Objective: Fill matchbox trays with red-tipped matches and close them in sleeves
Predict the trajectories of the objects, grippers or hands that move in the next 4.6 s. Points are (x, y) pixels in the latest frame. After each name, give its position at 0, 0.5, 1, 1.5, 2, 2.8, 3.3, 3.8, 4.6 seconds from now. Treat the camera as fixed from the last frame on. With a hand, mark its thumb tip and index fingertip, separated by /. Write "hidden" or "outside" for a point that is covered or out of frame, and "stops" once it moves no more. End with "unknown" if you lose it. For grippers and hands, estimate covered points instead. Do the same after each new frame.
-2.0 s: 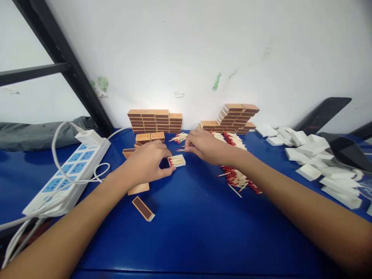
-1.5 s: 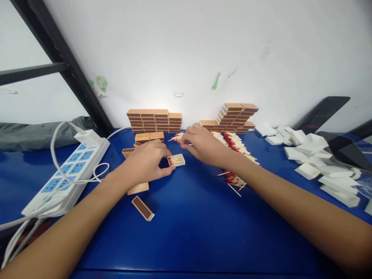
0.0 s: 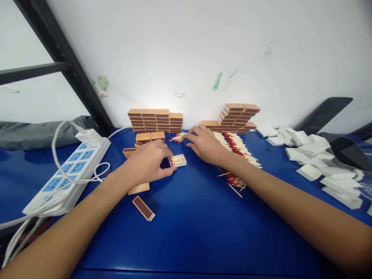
red-tipped match: hidden hidden hidden hidden (185, 144) (186, 150) (180, 157) hidden hidden
right hand: (188, 144)/(182, 140) (187, 143)/(188, 145) (187, 145)/(188, 146) (185, 152)/(185, 155) (189, 143)/(187, 144) (194, 148)/(194, 152) (188, 156)/(189, 158) (186, 153)/(186, 157) (186, 144)/(187, 146)

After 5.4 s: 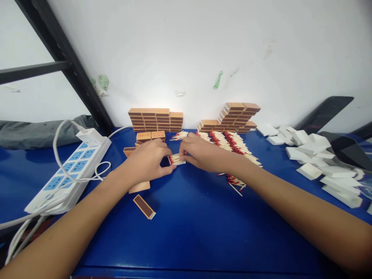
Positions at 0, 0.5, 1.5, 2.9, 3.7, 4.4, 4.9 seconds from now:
right hand: (183, 156)/(184, 161) (190, 142)/(189, 144) (188, 143)/(190, 146) (176, 163)/(170, 169) (184, 159)/(178, 166) (185, 157)/(183, 162) (184, 155)/(183, 158)

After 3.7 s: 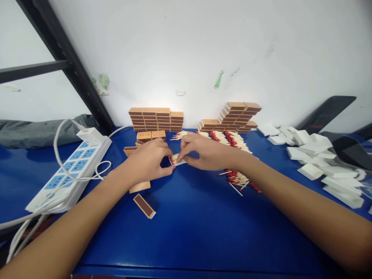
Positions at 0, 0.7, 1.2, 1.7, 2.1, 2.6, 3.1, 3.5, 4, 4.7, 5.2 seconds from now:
white matchbox tray: (177, 160) (177, 160) (178, 160) (179, 158) (179, 151) (181, 148) (180, 151) (179, 151) (178, 150) hidden hidden
orange matchbox sleeve: hidden hidden hidden (143, 149) (148, 151) (164, 154) (164, 153) (165, 151) (169, 151) (155, 132) (143, 132)
left hand: (173, 166)/(171, 163) (173, 166)/(172, 161) (172, 164)/(172, 159) (145, 148)/(142, 146) (152, 149)/(147, 147) (170, 159)/(166, 150) (169, 161)/(163, 155) (169, 159)/(165, 151) (172, 158)/(171, 148) (159, 138)/(156, 128) (144, 138)/(144, 127)
right hand: (184, 158)/(178, 166) (186, 157)/(183, 161) (184, 155)/(183, 158) (182, 164)/(183, 158) (182, 157)/(182, 149) (185, 154)/(184, 146) (182, 157)/(185, 151) (181, 158)/(184, 150) (174, 160)/(175, 148) (178, 144)/(175, 137) (187, 140)/(182, 141)

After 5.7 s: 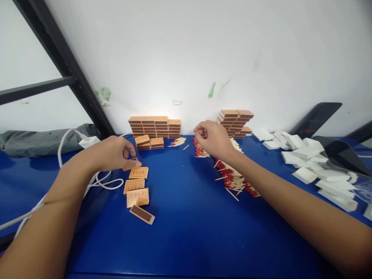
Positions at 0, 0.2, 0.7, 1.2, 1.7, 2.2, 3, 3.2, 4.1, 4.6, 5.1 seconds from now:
white matchbox tray: hidden hidden hidden hidden (271, 142) (209, 155) (184, 174) (187, 175) (187, 175) (186, 174) (189, 176)
red-tipped match: hidden hidden hidden hidden hidden hidden hidden hidden (201, 168) (200, 169) (192, 170)
left hand: (139, 163)/(133, 160) (139, 164)/(134, 163) (148, 164)/(144, 157) (153, 161)/(149, 156) (160, 154)/(156, 152) (178, 171)/(175, 155) (186, 186)/(181, 173) (185, 183)/(181, 174) (184, 182)/(181, 173) (183, 182)/(180, 173) (185, 184)/(182, 175)
right hand: (199, 133)/(196, 134) (209, 124)/(206, 124) (223, 115)/(224, 118) (271, 138)/(275, 138) (271, 147)/(267, 142) (215, 160)/(212, 148) (207, 158)/(208, 160) (207, 163)/(208, 165) (204, 161)/(206, 165) (204, 168)/(205, 169) (197, 169)/(199, 173)

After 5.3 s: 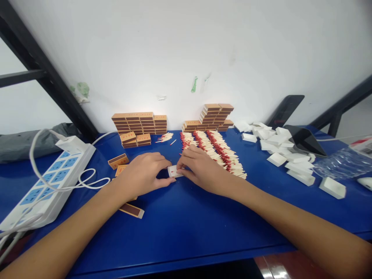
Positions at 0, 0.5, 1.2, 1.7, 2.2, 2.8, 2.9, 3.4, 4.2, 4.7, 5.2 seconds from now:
red-tipped match: hidden hidden (190, 159) (190, 159) (187, 161) (175, 172) hidden hidden hidden hidden hidden
right hand: (179, 168)/(180, 171) (185, 158)/(186, 161) (196, 152)/(194, 153) (193, 153)/(194, 157) (190, 157)/(192, 160) (179, 166)/(180, 170) (185, 158)/(184, 160) (190, 152)/(192, 154) (178, 165)/(179, 169) (191, 152)/(189, 152) (189, 153)/(189, 155)

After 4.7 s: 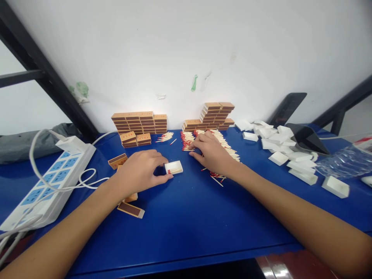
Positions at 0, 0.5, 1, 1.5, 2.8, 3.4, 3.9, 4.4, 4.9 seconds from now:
right hand: (191, 151)/(190, 151) (189, 152)/(189, 155) (189, 152)/(190, 156) (189, 153)/(191, 156) (192, 150)/(190, 150) (188, 154)/(189, 158) (193, 150)/(192, 152) (196, 148)/(197, 151) (192, 149)/(192, 149)

